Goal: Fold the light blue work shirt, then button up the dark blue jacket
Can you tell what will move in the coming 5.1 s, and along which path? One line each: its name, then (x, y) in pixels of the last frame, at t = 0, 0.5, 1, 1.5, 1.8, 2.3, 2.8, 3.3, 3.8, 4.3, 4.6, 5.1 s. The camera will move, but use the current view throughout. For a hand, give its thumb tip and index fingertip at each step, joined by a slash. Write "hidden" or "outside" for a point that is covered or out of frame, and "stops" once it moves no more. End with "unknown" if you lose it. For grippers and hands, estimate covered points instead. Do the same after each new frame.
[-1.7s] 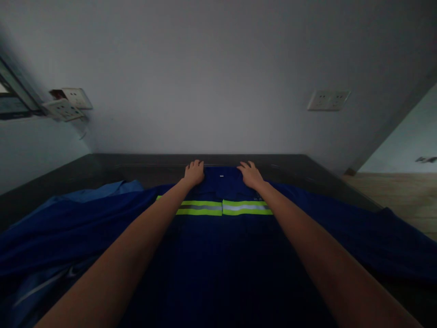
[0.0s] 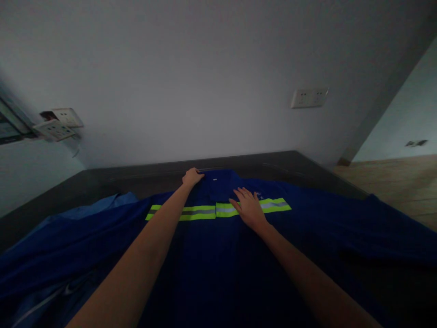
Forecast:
dark blue jacket with reflective stripe: (220, 251) (219, 253) (219, 254) (223, 256) (223, 256) (223, 256) (223, 256) (223, 256) (223, 256) (223, 256) (223, 256) (229, 264)
left hand: (204, 174)/(199, 173) (201, 171)/(199, 173) (201, 181)/(199, 174) (206, 185)/(197, 175) (208, 185)/(199, 177) (207, 187)/(207, 179) (212, 195)/(215, 187) (215, 213)/(218, 199) (215, 214)/(221, 201) (219, 215)/(220, 203) (220, 213)/(220, 202) (275, 222)/(272, 207)
right hand: (231, 198)/(234, 191) (231, 197)/(233, 193) (231, 198)/(233, 194) (229, 198)/(228, 195) (226, 203)/(227, 196) (226, 203)/(227, 196) (226, 205)/(226, 195) (223, 209)/(219, 201) (254, 227)/(246, 212) (423, 304)/(391, 275) (389, 270)/(390, 269) (391, 220)/(390, 218)

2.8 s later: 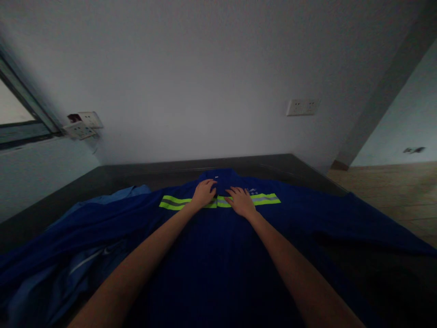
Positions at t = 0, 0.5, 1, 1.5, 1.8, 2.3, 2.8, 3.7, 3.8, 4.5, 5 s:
dark blue jacket with reflective stripe: (220, 244) (220, 244) (220, 244) (220, 244) (220, 244) (227, 253) (226, 254) (224, 254) (225, 254) (220, 253) (221, 257)
left hand: (214, 189)/(216, 184) (216, 204)/(219, 193) (216, 205)/(221, 195) (219, 206)/(220, 196) (220, 205)/(220, 196) (265, 212)/(264, 200) (276, 221)/(276, 208) (274, 220)/(274, 207) (272, 215)/(272, 203) (217, 192)/(218, 188) (238, 201)/(238, 195)
right hand: (225, 198)/(226, 191) (222, 201)/(219, 195) (246, 212)/(241, 202) (356, 258)/(343, 244) (347, 245)/(347, 244) (356, 211)/(356, 209) unknown

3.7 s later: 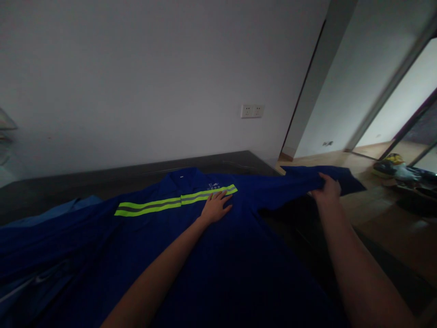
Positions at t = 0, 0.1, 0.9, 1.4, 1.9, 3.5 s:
dark blue jacket with reflective stripe: (195, 248) (195, 248) (189, 249) (189, 252) (189, 253) (188, 258)
left hand: (232, 206)/(232, 196) (230, 202)/(230, 193) (178, 189)/(180, 185) (198, 194)/(199, 189) (181, 192)/(181, 194) (125, 213)/(125, 213)
right hand: (315, 172)/(324, 165) (307, 166)/(314, 158) (194, 222)/(189, 202) (191, 218)/(188, 200) (186, 224)/(183, 211) (254, 203)/(247, 196)

